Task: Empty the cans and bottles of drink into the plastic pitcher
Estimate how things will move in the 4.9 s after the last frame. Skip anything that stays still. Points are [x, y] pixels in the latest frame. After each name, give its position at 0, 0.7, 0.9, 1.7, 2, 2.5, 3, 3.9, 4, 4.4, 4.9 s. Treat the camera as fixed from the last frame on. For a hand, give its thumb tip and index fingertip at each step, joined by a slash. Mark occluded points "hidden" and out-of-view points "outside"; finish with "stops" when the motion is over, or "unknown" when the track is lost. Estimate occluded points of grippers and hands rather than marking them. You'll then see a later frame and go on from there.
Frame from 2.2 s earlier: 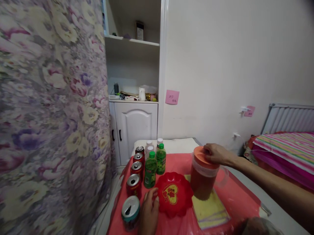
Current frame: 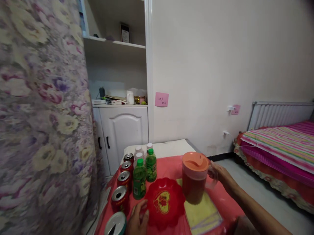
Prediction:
left hand: [147, 209]/[147, 202] [149, 209]/[148, 202] [149, 210]/[148, 203] [150, 208]/[149, 201] [150, 208]/[149, 202] [151, 208]/[150, 203] [150, 208]/[150, 203] [149, 210]/[149, 202] [149, 210]/[149, 202] [149, 210]/[149, 203] [156, 215]/[157, 203]

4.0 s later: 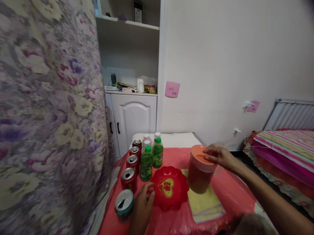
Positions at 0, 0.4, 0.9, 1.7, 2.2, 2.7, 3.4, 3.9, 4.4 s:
teal drink can: [125, 206] [125, 206] [125, 206] [125, 206] [125, 206] [124, 209] [128, 209] stops
left hand: [153, 191]/[154, 185] [153, 191]/[154, 185] [160, 196]/[162, 186] [160, 216]/[158, 207] unknown
right hand: [205, 157]/[203, 153] [216, 152]/[215, 147] [225, 177]/[223, 174] [228, 178]/[222, 174] [229, 180]/[223, 175] stops

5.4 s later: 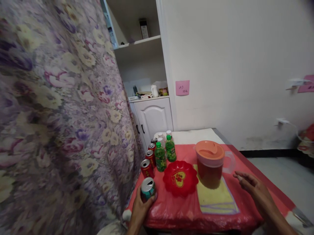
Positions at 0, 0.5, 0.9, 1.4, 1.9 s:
teal drink can: [148, 189] [157, 178] [170, 166] [170, 170] [169, 167]
left hand: [154, 194]/[146, 183] [164, 185]/[155, 170] [176, 175]/[170, 158] [176, 178]/[171, 162] [174, 173]/[169, 160]
right hand: [239, 177]/[236, 174] [237, 176]/[234, 173] [235, 174]/[232, 172] [234, 175]/[232, 173] [235, 167]/[233, 165]

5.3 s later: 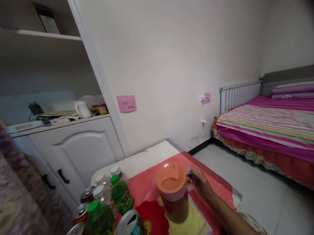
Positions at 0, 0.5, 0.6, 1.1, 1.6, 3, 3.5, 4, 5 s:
orange pitcher lid: [171, 177] [171, 177] [171, 177] [175, 180] [175, 180] [175, 186] [170, 202] [161, 226] [159, 226]
clear plastic pitcher: [175, 199] [175, 199] [175, 199] [180, 203] [180, 203] [181, 208] [181, 225] outside outside
right hand: [191, 168]/[188, 178] [191, 169]/[188, 176] [191, 169]/[188, 176] [190, 173]/[191, 181] [191, 174]/[190, 181] [191, 179]/[192, 186] [189, 190]/[190, 194] [183, 203]/[194, 214] [179, 203]/[190, 211]

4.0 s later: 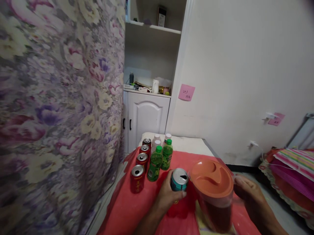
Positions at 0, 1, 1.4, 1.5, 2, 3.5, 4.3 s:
right hand: [235, 178]/[240, 192] [230, 176]/[236, 188] [229, 175]/[241, 188] [229, 175]/[242, 188] [228, 174]/[242, 186] [228, 173]/[242, 184] [230, 173]/[244, 184]

